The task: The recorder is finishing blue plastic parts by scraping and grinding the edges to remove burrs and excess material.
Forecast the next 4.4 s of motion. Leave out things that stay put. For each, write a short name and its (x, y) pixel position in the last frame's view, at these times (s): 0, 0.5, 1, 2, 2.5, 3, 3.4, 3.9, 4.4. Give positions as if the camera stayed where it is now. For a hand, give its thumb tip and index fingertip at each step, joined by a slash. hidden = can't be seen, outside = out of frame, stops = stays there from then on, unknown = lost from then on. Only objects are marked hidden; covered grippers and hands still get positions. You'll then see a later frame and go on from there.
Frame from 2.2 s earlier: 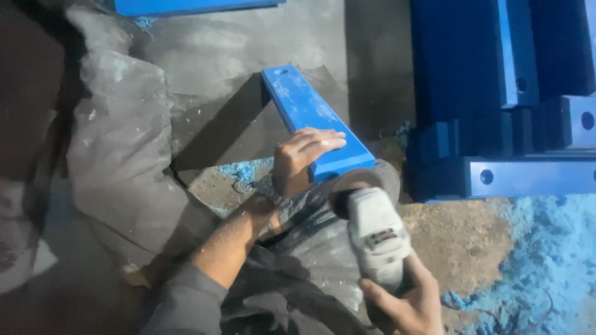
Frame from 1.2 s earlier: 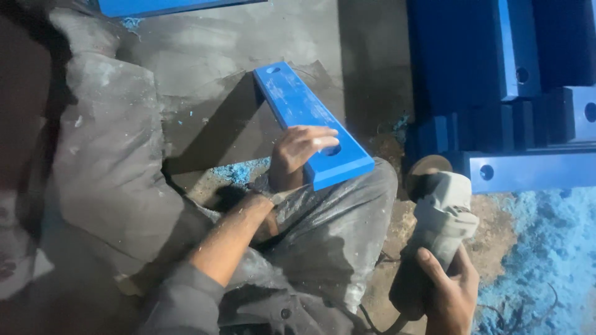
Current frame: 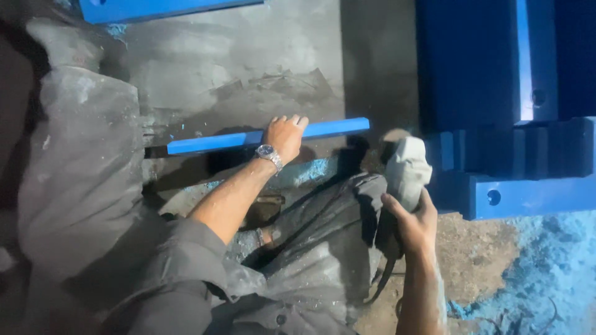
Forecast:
white and dark angle grinder: (402, 191) (394, 161) (375, 158) (393, 161) (358, 161) (324, 162) (311, 166) (284, 162) (257, 166)
blue plastic bar with two holes: (268, 137) (273, 137) (271, 137) (302, 133) (312, 133) (309, 130) (332, 126) (314, 125) (321, 124)
left hand: (295, 136)/(302, 127) (240, 151)/(233, 134) (233, 151)/(229, 140) (267, 149)/(262, 138) (243, 151)/(242, 137) (231, 148)/(233, 136) (241, 146)/(235, 143) (243, 145)/(235, 130) (238, 149)/(237, 129)
right hand: (386, 196)/(400, 183) (380, 170)/(397, 152) (362, 170)/(380, 150) (381, 168)/(394, 156) (347, 173)/(361, 152) (311, 179)/(326, 155) (298, 184)/(315, 156) (270, 182)/(289, 154) (249, 189)/(267, 156)

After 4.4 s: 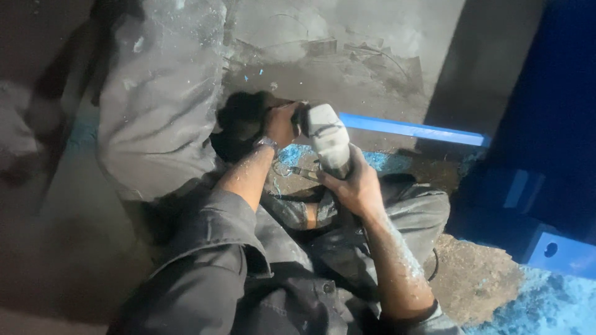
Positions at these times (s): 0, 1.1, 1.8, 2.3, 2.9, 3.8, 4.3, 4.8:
white and dark angle grinder: (333, 154) (368, 174) (483, 190) (484, 244) (512, 286) (476, 270) (483, 270) (496, 274)
blue plastic bar with two holes: (393, 128) (385, 132) (372, 120) (450, 81) (477, 146) (466, 139) (458, 138) (454, 143)
left hand: (298, 126)/(305, 106) (298, 122)/(305, 110) (295, 118)/(292, 105) (406, 93)/(411, 55) (450, 174)/(490, 156) (456, 181)/(483, 159) (445, 183)/(471, 164) (447, 191)/(472, 166)
right hand: (321, 175)/(344, 146) (354, 187)/(369, 169) (478, 185)/(478, 182) (467, 247)/(476, 234) (474, 307)/(500, 280) (444, 301)/(476, 265) (444, 299)/(476, 268) (454, 300)/(486, 270)

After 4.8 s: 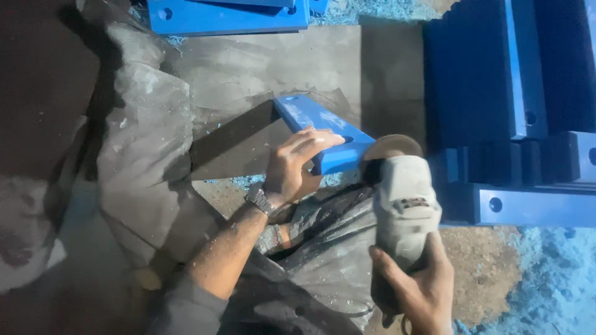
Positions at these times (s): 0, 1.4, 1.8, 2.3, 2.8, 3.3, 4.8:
white and dark angle grinder: (403, 223) (362, 262) (442, 254) (478, 267) (458, 254) (436, 140) (407, 124)
blue plastic bar with two holes: (322, 129) (324, 140) (327, 142) (318, 123) (287, 147) (259, 131) (280, 141)
left hand: (335, 165)/(338, 141) (331, 191)/(334, 168) (314, 192)/(334, 169) (308, 153)/(253, 116) (220, 163)/(191, 146) (196, 176)/(191, 159) (221, 172)/(208, 159)
right hand: (375, 254)/(400, 225) (349, 302)/(366, 251) (430, 275)/(441, 250) (487, 317)/(459, 254) (446, 295)/(470, 246) (419, 178)/(452, 141) (327, 139)/(319, 149)

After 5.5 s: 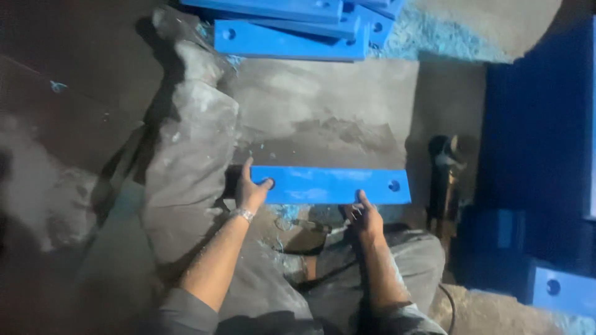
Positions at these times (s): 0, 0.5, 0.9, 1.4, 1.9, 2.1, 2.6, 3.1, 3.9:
blue plastic bar with two holes: (331, 185) (332, 176) (337, 176) (336, 193) (337, 186) (333, 68) outside outside hidden
blue plastic bar with two holes: (570, 292) (570, 292) (570, 292) (570, 292) (570, 292) (570, 292) (570, 292) (570, 292) outside
left hand: (272, 180)/(251, 158) (282, 178)/(260, 146) (270, 180)/(259, 149) (261, 186)/(249, 175) (266, 169)/(254, 171) (250, 61)/(241, 60) (297, 108)/(294, 102) (335, 184)/(331, 179) (411, 244)/(407, 234)
right hand: (364, 194)/(362, 202) (371, 191)/(366, 195) (366, 191)/(361, 191) (362, 196)/(362, 198) (367, 184)/(368, 184) (380, 94)/(377, 89) (355, 149)/(353, 147) (446, 251)/(442, 246) (545, 272)/(581, 270)

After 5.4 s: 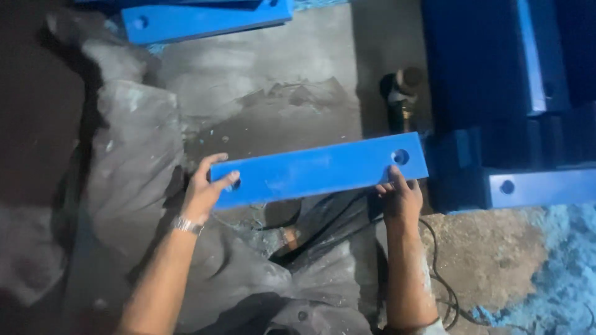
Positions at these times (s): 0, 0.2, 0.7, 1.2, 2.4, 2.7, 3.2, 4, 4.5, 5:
white and dark angle grinder: (402, 107) (402, 107) (402, 107) (402, 103) (400, 139) (402, 144) (389, 141) (378, 136) (339, 140) (389, 141)
blue plastic bar with two holes: (319, 170) (299, 155) (292, 122) (291, 114) (280, 125) stops
left hand: (235, 175)/(225, 157) (221, 161)/(215, 146) (226, 136)/(219, 129) (249, 146)/(232, 126) (248, 147)/(241, 136) (249, 147)/(242, 136) (251, 146)/(245, 133) (251, 148)/(246, 134) (250, 147)/(244, 134) (240, 148)/(230, 134)
right hand: (396, 168)/(397, 169) (374, 144)/(378, 141) (367, 118)/(367, 126) (391, 124)/(424, 115) (415, 167)/(405, 150) (399, 171)/(403, 158) (380, 161)/(395, 145) (374, 157)/(389, 137) (342, 169)/(356, 143) (380, 156)/(401, 140)

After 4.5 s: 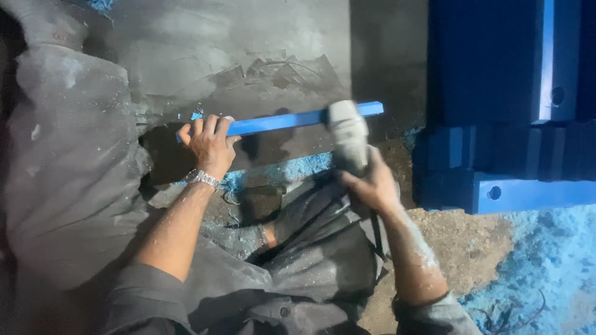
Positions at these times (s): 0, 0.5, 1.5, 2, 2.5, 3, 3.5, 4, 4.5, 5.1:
white and dark angle grinder: (351, 149) (408, 155) (286, 174) (357, 163) (286, 172) (295, 169) (291, 171) (261, 182) (249, 190) (347, 171)
blue plastic bar with two holes: (281, 122) (284, 121) (299, 124) (325, 119) (330, 118) (331, 116) (332, 116) (330, 118) (334, 119) (334, 122)
left hand: (237, 137)/(231, 121) (225, 138)/(214, 121) (206, 143)/(206, 127) (252, 143)/(242, 127) (250, 141)/(244, 125) (252, 140)/(241, 124) (251, 140)/(243, 125) (245, 140)/(242, 124) (247, 144)/(245, 127) (251, 140)/(248, 128)
right hand: (345, 174)/(361, 145) (390, 166)/(412, 148) (282, 196)/(305, 153) (345, 176)/(361, 150) (286, 194)/(308, 155) (291, 192)/(311, 154) (284, 196)/(306, 155) (264, 208)/(282, 163) (255, 215)/(271, 172) (339, 185)/(351, 162)

